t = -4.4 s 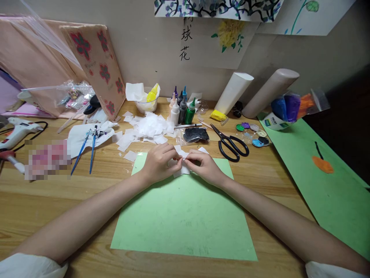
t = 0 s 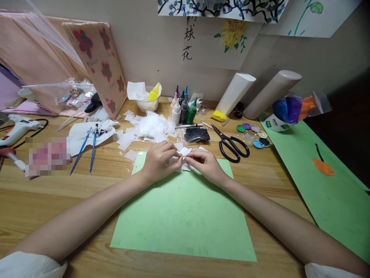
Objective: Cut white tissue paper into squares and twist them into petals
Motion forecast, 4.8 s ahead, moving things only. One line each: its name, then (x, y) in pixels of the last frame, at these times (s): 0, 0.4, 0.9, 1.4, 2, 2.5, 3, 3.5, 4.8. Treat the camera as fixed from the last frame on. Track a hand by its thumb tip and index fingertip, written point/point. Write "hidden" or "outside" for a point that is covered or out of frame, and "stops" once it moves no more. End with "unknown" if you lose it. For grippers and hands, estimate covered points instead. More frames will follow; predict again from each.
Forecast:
left hand: (182, 157)/(180, 158) (182, 158)/(179, 158) (181, 157)/(178, 160) (185, 161)/(180, 159) (160, 135)/(160, 139) (182, 157)/(180, 156) stops

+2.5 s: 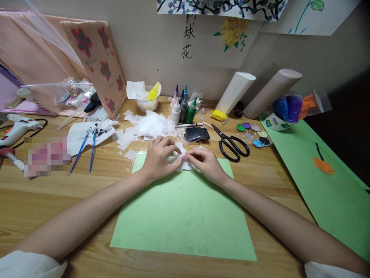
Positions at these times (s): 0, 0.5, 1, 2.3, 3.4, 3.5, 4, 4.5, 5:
left hand: (182, 156)/(180, 155) (181, 156)/(179, 157) (182, 156)/(179, 158) (182, 156)/(179, 157) (183, 159)/(182, 158) (181, 156)/(181, 157) (171, 143)/(172, 140) (184, 157)/(182, 156) (183, 158)/(183, 159)

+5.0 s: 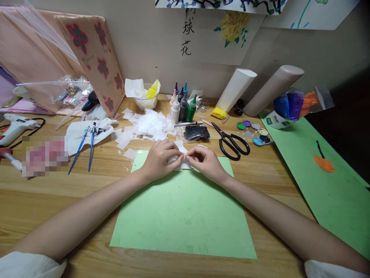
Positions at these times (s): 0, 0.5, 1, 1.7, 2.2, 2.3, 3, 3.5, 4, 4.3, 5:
white tissue square: hidden hidden hidden (182, 159) (185, 157) (185, 156) (186, 152) (182, 155) (183, 155) (182, 155) (181, 151)
left hand: (183, 157)/(183, 158) (155, 131)/(155, 130) (164, 136)/(164, 137) (171, 142)/(173, 144) (182, 155)/(181, 156) (181, 152)/(181, 153) (182, 155)/(183, 151) (181, 156)/(181, 157) (181, 157)/(180, 157) (181, 156)/(180, 157) (176, 145)/(175, 147)

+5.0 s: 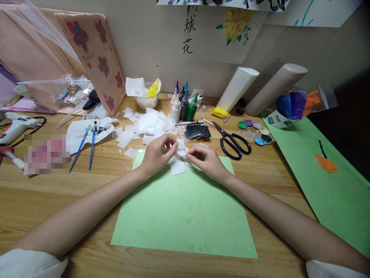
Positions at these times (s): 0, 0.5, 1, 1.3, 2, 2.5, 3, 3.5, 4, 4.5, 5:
left hand: (177, 145)/(175, 146) (172, 137)/(170, 139) (179, 145)/(178, 147) (169, 135)/(169, 137) (185, 157)/(182, 153) (182, 155)/(182, 155) (185, 158)/(185, 154) (173, 137)/(173, 144) (180, 145)/(174, 148) (174, 142)/(173, 138) (183, 154)/(180, 156)
right hand: (187, 155)/(187, 159) (188, 152)/(186, 152) (188, 152)/(190, 156) (190, 150)/(194, 155) (187, 153)/(186, 161) (186, 155)/(183, 160) (186, 155)/(184, 159) (188, 152)/(187, 156) (188, 152)/(187, 156) (189, 151)/(187, 155) (187, 155)/(184, 161)

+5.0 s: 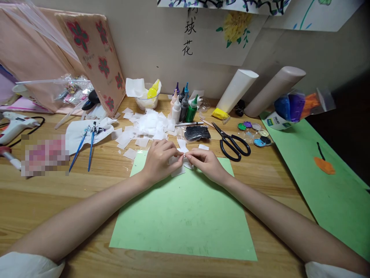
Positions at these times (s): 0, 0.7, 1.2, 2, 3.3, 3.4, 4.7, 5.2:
white tissue square: (184, 156) (184, 156) (180, 149) hidden hidden hidden hidden hidden
white tissue square: hidden hidden hidden (176, 170) (188, 155) (184, 155) (183, 152) (183, 152)
left hand: (183, 156)/(180, 157) (183, 158)/(183, 157) (166, 139)/(166, 145) (162, 136)/(163, 132) (186, 160)/(181, 160) (186, 158)/(179, 160) (182, 156)/(180, 157) (182, 156)/(180, 159)
right hand: (186, 156)/(184, 162) (186, 157)/(184, 162) (188, 153)/(189, 159) (184, 168)/(181, 167) (193, 153)/(196, 156) (189, 155)/(191, 158) (185, 158)/(182, 159) (184, 158)/(184, 160)

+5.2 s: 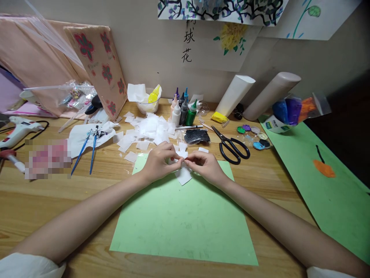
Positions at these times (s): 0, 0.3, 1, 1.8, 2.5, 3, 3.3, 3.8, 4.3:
left hand: (182, 159)/(180, 162) (183, 159)/(181, 162) (183, 162)/(183, 162) (177, 154)/(176, 157) (162, 140)/(159, 133) (180, 150)/(176, 152) (180, 152)/(177, 149) (184, 160)/(183, 159) (183, 160)/(181, 161)

